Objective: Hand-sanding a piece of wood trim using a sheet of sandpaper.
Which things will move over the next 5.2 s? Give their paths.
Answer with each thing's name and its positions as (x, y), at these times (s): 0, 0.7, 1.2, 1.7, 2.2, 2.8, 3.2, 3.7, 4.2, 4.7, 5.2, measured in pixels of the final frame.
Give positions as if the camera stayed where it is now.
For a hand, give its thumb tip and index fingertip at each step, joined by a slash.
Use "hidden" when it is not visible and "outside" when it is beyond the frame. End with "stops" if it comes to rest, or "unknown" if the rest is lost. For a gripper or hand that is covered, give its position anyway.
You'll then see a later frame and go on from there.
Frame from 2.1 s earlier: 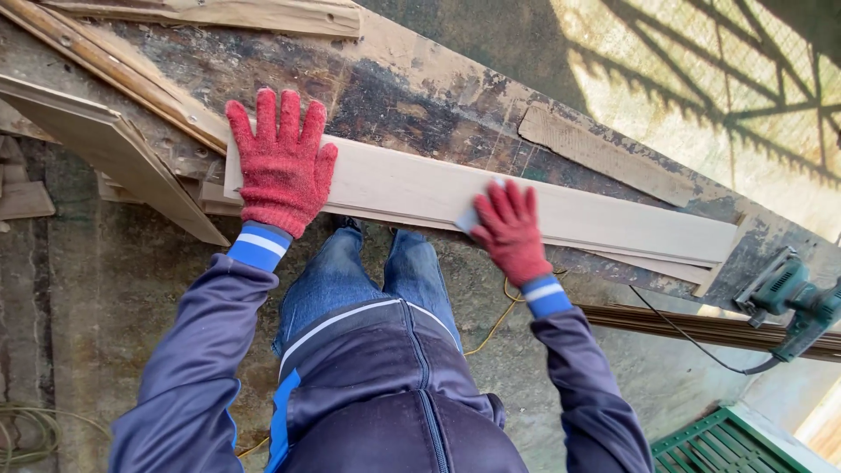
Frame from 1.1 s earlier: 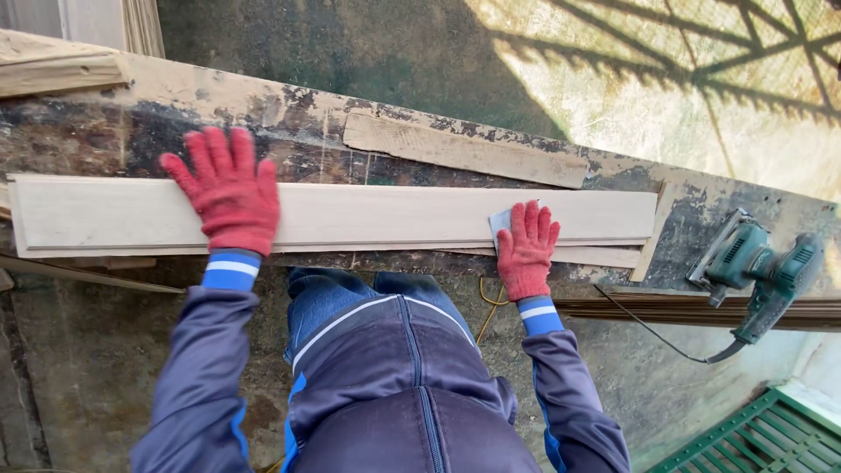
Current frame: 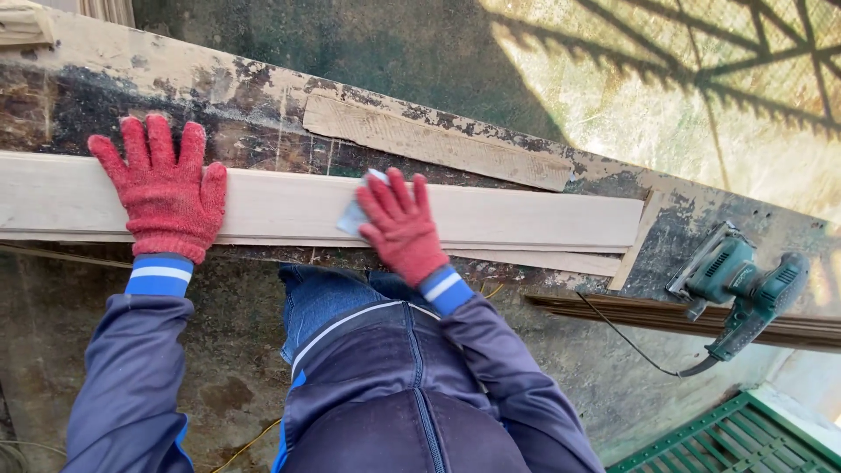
small pale blue sandpaper sheet: (357, 213) (401, 220) (347, 210) (419, 180) (476, 183) (410, 178) (483, 188) (466, 206) (446, 192) (416, 195) (262, 197)
long pale grooved wood trim board: (322, 209) (327, 215) (300, 217) (274, 208) (264, 201) (269, 205) (271, 208) (270, 205) (267, 205) (274, 204) (230, 201)
left hand: (218, 165)/(194, 122) (222, 168)/(196, 126) (219, 172)/(195, 129) (206, 164)/(184, 127) (203, 161)/(183, 124) (206, 163)/(184, 127) (205, 162)/(183, 126) (206, 164)/(181, 126) (205, 164)/(178, 126) (204, 163)/(179, 125) (193, 158)/(156, 116)
right hand: (362, 226)/(365, 184) (402, 232)/(412, 194) (360, 223)/(370, 186) (414, 188)/(442, 163) (460, 188)/(495, 178) (407, 188)/(439, 168) (466, 193)/(501, 182) (450, 214)/(483, 198) (433, 204)/(464, 184) (409, 209)/(435, 182) (270, 210)/(278, 169)

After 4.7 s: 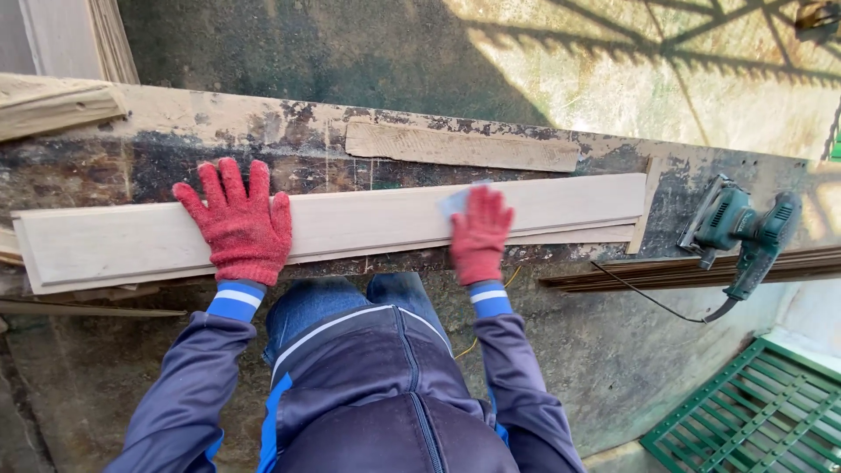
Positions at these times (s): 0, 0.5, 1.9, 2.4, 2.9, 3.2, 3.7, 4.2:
small pale blue sandpaper sheet: (457, 202) (327, 221) (298, 235) (246, 215) (258, 216) (409, 211) (401, 206) (446, 204)
long pale grooved wood trim board: (344, 225) (310, 226) (263, 231) (316, 230) (287, 227) (289, 227) (315, 224) (419, 213)
left hand: (284, 196)/(259, 166) (276, 193)/(245, 160) (174, 213)/(129, 177) (172, 213)/(129, 178) (169, 211)/(125, 175) (171, 210)/(127, 174) (158, 214)/(108, 166) (405, 193)/(384, 148)
right hand: (452, 216)/(472, 188) (336, 232)/(341, 194) (299, 249)/(303, 214) (254, 228)/(264, 187) (267, 235)/(283, 193) (390, 220)/(422, 197) (396, 218)/(425, 192) (444, 221)/(470, 188)

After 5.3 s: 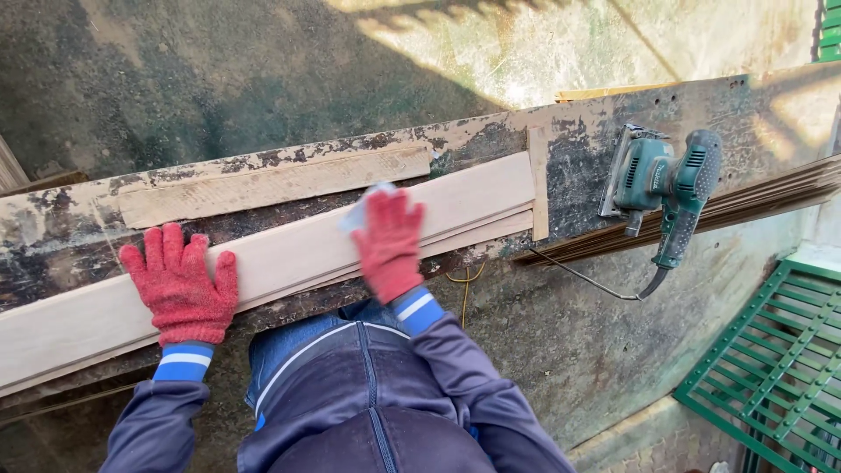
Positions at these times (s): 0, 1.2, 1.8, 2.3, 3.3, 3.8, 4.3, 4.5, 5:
small pale blue sandpaper sheet: (360, 213) (364, 228) (460, 168) (448, 194) (535, 170) (534, 186) (534, 191) (474, 210) (467, 202)
long pale grooved wood trim board: (276, 259) (275, 261) (275, 259) (305, 258) (324, 262) stops
left hand: (232, 254)/(202, 236) (226, 255)/(196, 238) (226, 255)/(196, 237) (235, 255)/(211, 251) (290, 250)/(253, 213) stops
right hand: (372, 227)/(392, 189) (370, 241)/(381, 204) (450, 182)/(476, 152) (441, 202)/(467, 172) (523, 181)/(554, 159) (520, 194)/(554, 174) (522, 200)/(553, 180) (471, 220)/(499, 193) (466, 211)/(494, 182)

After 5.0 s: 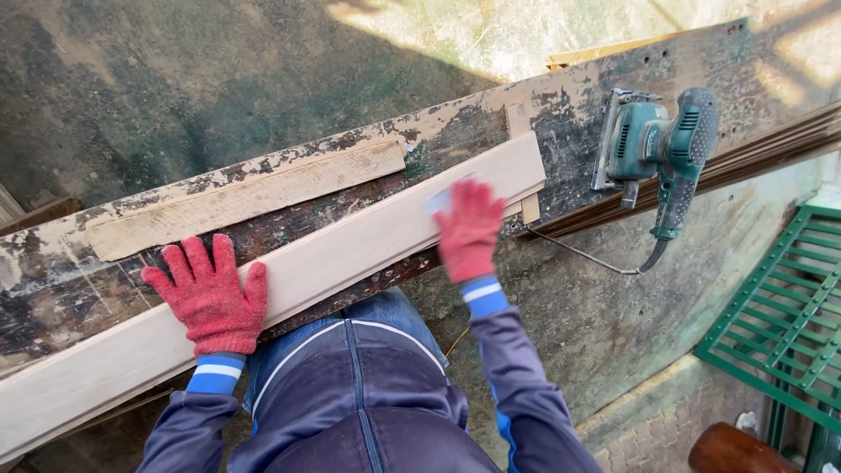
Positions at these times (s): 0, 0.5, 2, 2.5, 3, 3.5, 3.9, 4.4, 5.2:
small pale blue sandpaper sheet: (440, 202) (345, 234) (499, 163) (455, 172) (330, 225) (459, 208) (281, 275) (412, 222) (408, 210)
long pale grooved wood trim board: (289, 276) (288, 276) (284, 279) (273, 285) (278, 288) (263, 276) (231, 282) (234, 289) (254, 268)
left hand: (259, 265)/(217, 236) (260, 264)/(217, 234) (260, 264)/(217, 237) (255, 265)/(211, 237) (258, 267)/(209, 238) (202, 249)/(133, 253) (189, 254)/(127, 252) (175, 256)/(111, 257) (182, 243)/(116, 250)
right hand: (441, 211)/(466, 179) (353, 241)/(362, 204) (478, 174)/(513, 152) (438, 184)/(472, 162) (332, 238)/(346, 200) (461, 219)/(450, 184) (304, 283)/(267, 261) (419, 234)/(395, 205) (412, 219)/(390, 191)

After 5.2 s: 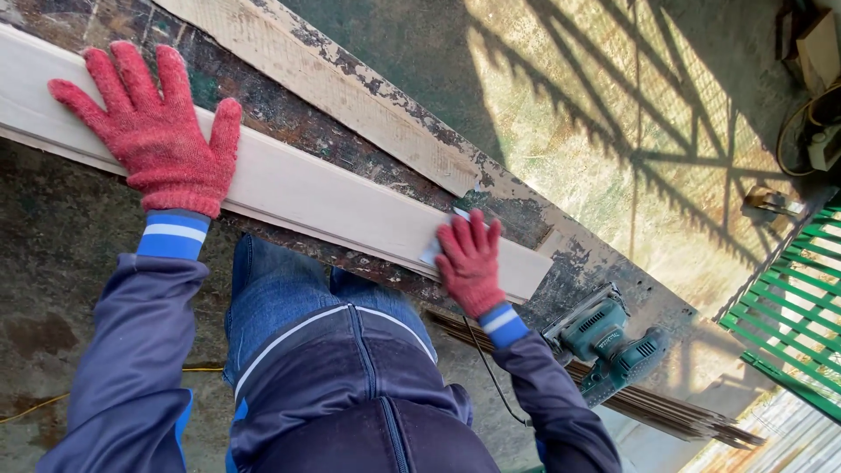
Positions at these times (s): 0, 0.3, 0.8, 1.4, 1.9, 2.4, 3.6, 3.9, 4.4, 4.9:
small pale blue sandpaper sheet: (438, 246) (394, 213) (469, 229) (452, 236) (498, 257) (361, 227) (317, 174) (46, 97) (95, 127) (424, 239)
long pale grooved wood trim board: (273, 180) (299, 187) (321, 196) (316, 195) (289, 186) (191, 164) (53, 93) (133, 114) (137, 120) (203, 147)
left hand: (235, 102)/(166, 49) (230, 101)/(164, 47) (236, 105)/(179, 60) (240, 105)/(184, 58) (252, 111)/(187, 56) (241, 118)/(188, 69) outside outside outside outside
right hand: (432, 254)/(440, 221) (389, 236)/(391, 196) (464, 239)/(494, 217) (450, 249)/(481, 228) (487, 267)/(514, 244) (356, 238)/(364, 199) (297, 178)/(337, 160) (65, 136)/(50, 74) (119, 164)/(92, 108) (420, 241)/(448, 222)

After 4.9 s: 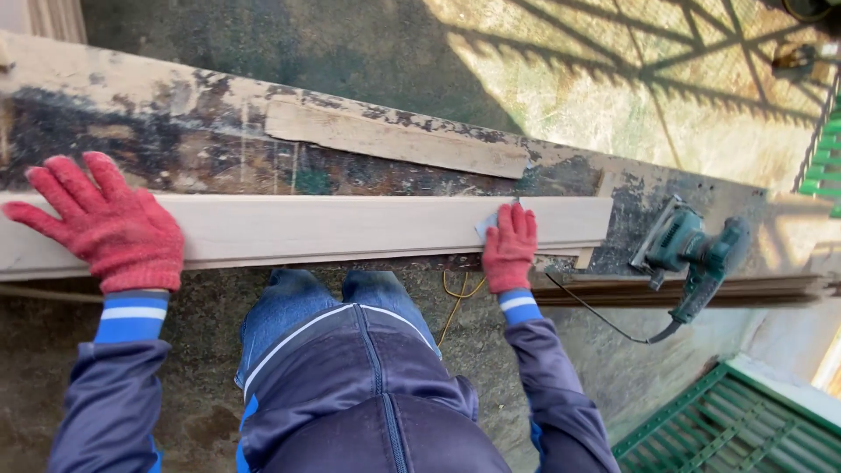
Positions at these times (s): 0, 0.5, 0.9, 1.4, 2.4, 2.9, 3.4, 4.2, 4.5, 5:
small pale blue sandpaper sheet: (489, 226) (516, 200) (496, 208) (513, 220) (498, 224) (511, 228) (511, 230) (580, 216) (450, 222) (460, 212)
long pale grooved wood trim board: (309, 227) (406, 224) (418, 229) (419, 234) (413, 233) (415, 232) (411, 232) (411, 237) stops
left hand: (155, 181)/(104, 146) (354, 189)/(325, 147) (356, 194)/(326, 161) (359, 197)/(328, 161) (353, 198)/(323, 164) (352, 197)/(324, 162) (351, 197)/(322, 161) (357, 199)/(322, 164) (354, 200)/(323, 166) (350, 201)/(319, 165)
right hand: (487, 229)/(502, 204) (511, 205)/(539, 179) (497, 211)/(525, 184) (516, 227)/(544, 202) (506, 226)/(531, 201) (517, 232)/(541, 208) (517, 235)/(539, 210) (572, 218)/(596, 200) (453, 225)/(471, 195) (466, 217)/(484, 186)

